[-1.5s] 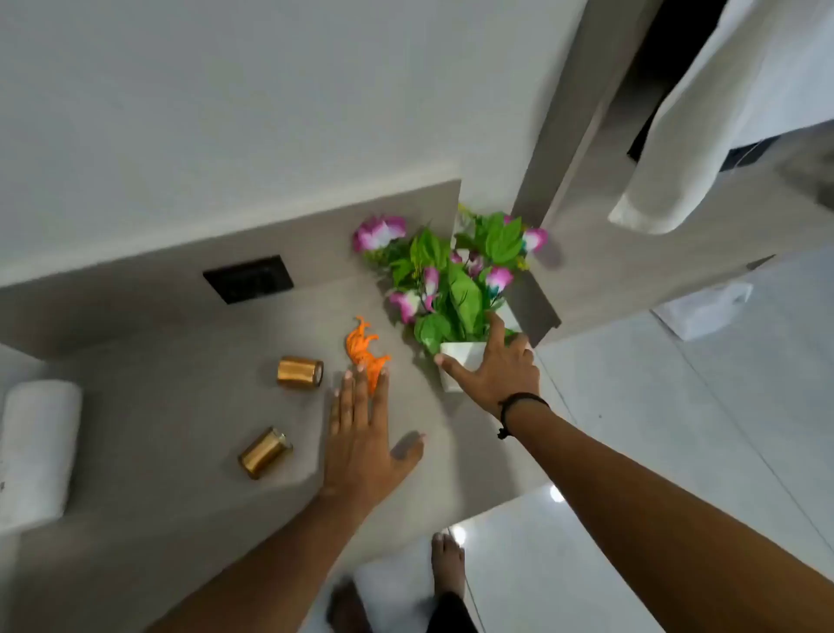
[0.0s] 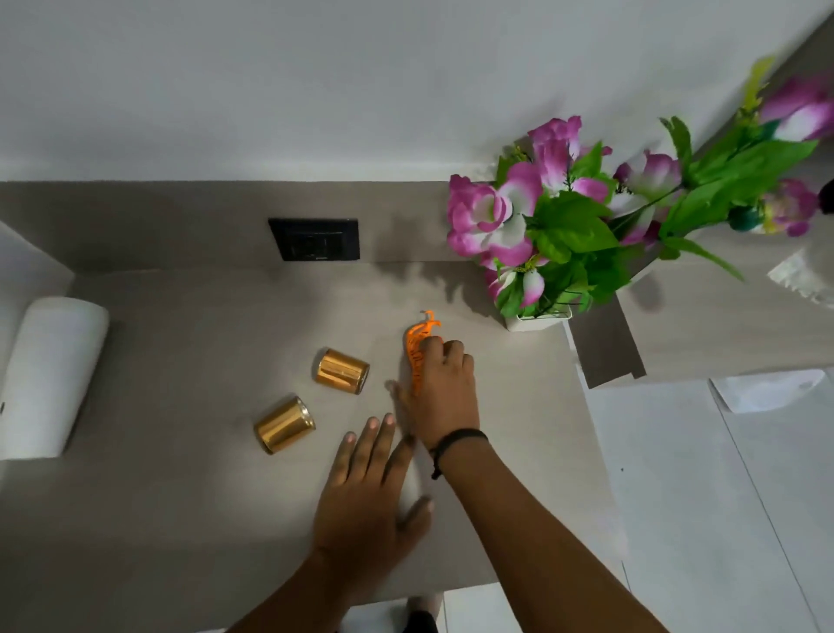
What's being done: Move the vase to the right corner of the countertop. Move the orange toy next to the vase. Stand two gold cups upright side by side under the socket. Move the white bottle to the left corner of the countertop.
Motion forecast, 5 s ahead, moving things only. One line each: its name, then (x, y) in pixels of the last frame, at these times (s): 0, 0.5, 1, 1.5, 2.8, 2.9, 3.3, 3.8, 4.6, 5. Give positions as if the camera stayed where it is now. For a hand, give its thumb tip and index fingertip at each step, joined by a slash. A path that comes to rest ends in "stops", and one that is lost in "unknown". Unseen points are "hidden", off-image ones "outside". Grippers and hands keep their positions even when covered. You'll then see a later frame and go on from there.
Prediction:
orange toy tiger: (418, 346) (450, 302) (455, 289) stops
gold candle cup: (341, 371) (341, 371) (341, 371) (337, 362) (378, 279) stops
gold candle cup: (284, 426) (284, 426) (284, 426) (304, 433) (270, 291) stops
white bottle: (50, 377) (50, 377) (50, 377) (50, 377) (50, 377) (50, 377) (47, 377) (48, 344) (25, 238) (40, 255)
left hand: (429, 498)/(406, 436) (429, 504)/(404, 431) (428, 505)/(404, 430) (314, 446)/(265, 389) (279, 373)/(228, 345) (244, 407)/(198, 381) (89, 425)/outside (80, 372)/outside (61, 226)/outside (127, 283)/(12, 301)
right hand: (393, 378)/(424, 350) (442, 321)/(454, 316) (436, 307)/(467, 288) (327, 378)/(342, 328) (334, 339)/(359, 309) (281, 363)/(292, 330) (221, 414)/(231, 374) (218, 418)/(242, 379) (209, 416)/(245, 357) (210, 420)/(247, 358)

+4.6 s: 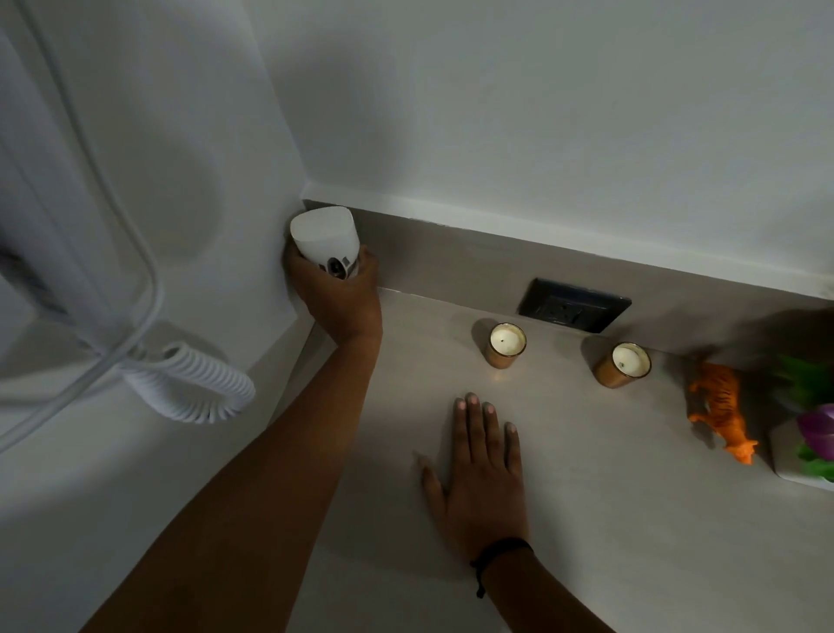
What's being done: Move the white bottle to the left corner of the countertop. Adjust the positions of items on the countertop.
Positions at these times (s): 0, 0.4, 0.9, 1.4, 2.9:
gold candle cup: (504, 345) (504, 345) (504, 345) (507, 329) (519, 333)
left hand: (370, 251)/(305, 239) (397, 310)/(313, 303) (529, 381)/(480, 341) (521, 341)/(486, 325) (548, 460)/(513, 393)
right hand: (427, 455)/(468, 405) (429, 460)/(471, 408) (607, 390)/(669, 385) (591, 358)/(624, 352) (770, 499)/outside

